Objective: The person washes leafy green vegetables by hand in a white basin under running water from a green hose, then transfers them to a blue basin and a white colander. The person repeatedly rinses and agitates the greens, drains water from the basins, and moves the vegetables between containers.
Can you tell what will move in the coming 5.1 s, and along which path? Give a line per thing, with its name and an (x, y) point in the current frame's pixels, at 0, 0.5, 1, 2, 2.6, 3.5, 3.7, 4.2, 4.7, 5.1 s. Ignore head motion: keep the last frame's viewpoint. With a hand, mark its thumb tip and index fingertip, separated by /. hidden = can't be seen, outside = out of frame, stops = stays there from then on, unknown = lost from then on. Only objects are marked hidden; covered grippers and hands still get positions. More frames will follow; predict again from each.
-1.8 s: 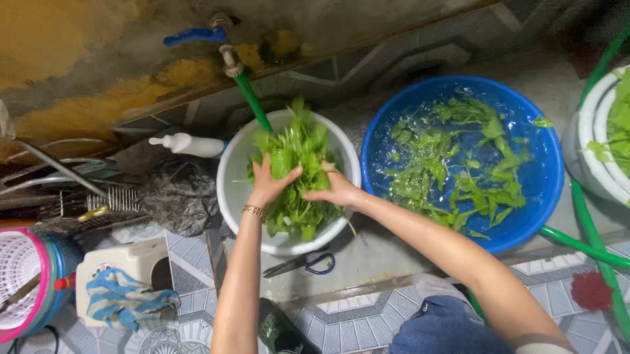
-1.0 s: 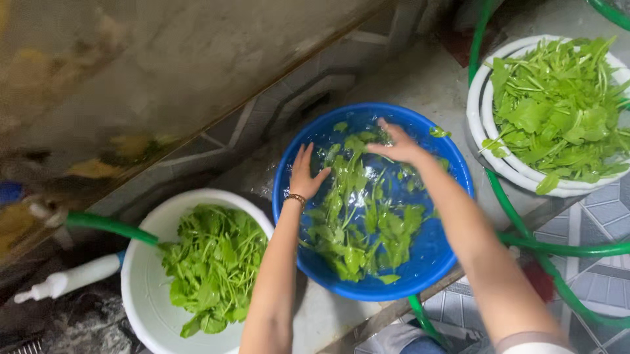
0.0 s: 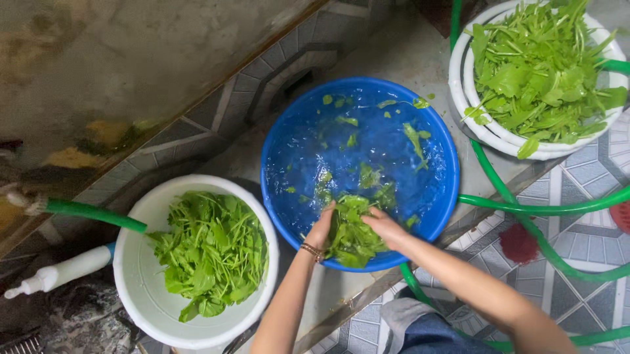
bunch of leafy greens: (352, 231) (352, 218) (193, 233) (203, 252) stops
small handful of green leaves: hidden hidden (366, 225) (356, 217) (366, 239) (207, 251) hidden hidden hidden hidden
left hand: (333, 202)/(349, 208) (354, 214)/(341, 193) (207, 258)/(179, 233) (330, 196)/(328, 197) (365, 261)/(361, 240) (217, 263)/(194, 254) (295, 222)/(296, 206) (342, 242)/(346, 239) (323, 219)/(319, 208) (313, 194)/(316, 187)
right hand: (361, 217)/(357, 211) (360, 205)/(350, 193) (398, 151)/(403, 137) (340, 188)/(336, 183) (383, 243)/(369, 229) (277, 236)/(276, 234) (365, 189)/(366, 170) (382, 152)/(385, 151) (340, 179)/(342, 167) (411, 118)/(408, 98)

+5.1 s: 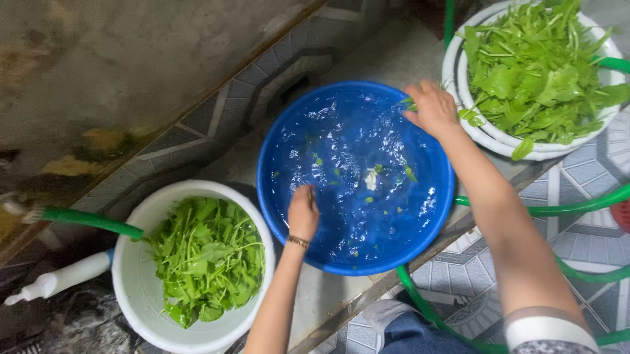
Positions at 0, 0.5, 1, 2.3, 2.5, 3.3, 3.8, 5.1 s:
blue plastic basin: (356, 177) (356, 177) (356, 177) (356, 177) (356, 177) (356, 177) (356, 177) (363, 194)
left hand: (311, 195)/(314, 188) (330, 197)/(326, 193) (294, 207)/(293, 192) (314, 228)/(323, 221) (371, 233)/(377, 223) (208, 281)/(163, 280) (296, 228)/(286, 229) (295, 232)/(282, 226)
right hand: (408, 115)/(404, 95) (377, 180)/(380, 177) (310, 167)/(311, 169) (394, 206)/(398, 190) (389, 227)/(389, 219) (224, 270)/(206, 254) (351, 218)/(343, 198) (393, 263)/(384, 258)

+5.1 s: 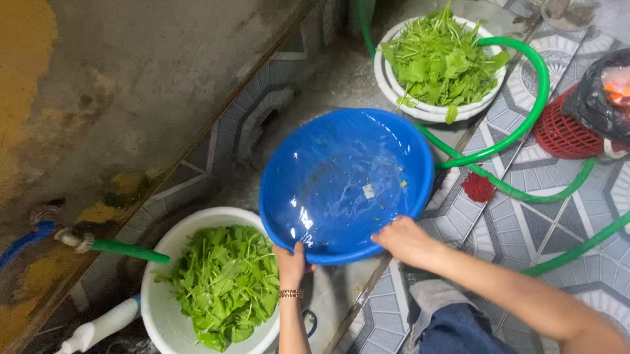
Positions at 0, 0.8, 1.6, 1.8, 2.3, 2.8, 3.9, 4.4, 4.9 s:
blue plastic basin: (346, 185) (365, 187) (347, 187) (333, 188) (335, 161) (367, 101) (315, 154) (316, 153) (322, 148)
long green hose: (492, 150) (492, 150) (492, 150) (492, 150) (492, 150) (492, 150) (492, 150) (499, 154) (455, 185)
left hand: (299, 242)/(287, 242) (327, 258)/(338, 263) (304, 243)/(280, 228) (291, 239)/(265, 230) (270, 235)/(256, 219) (314, 226)/(304, 212) (313, 229)/(301, 232) (313, 226)/(301, 229) (313, 216)/(308, 220)
right hand: (387, 242)/(380, 241) (397, 239)/(393, 239) (390, 250)/(376, 246) (386, 252)/(370, 245) (376, 168)/(371, 167) (417, 142)/(406, 137) (507, 118)/(520, 116) (550, 80)/(544, 82) (487, 217)/(483, 197)

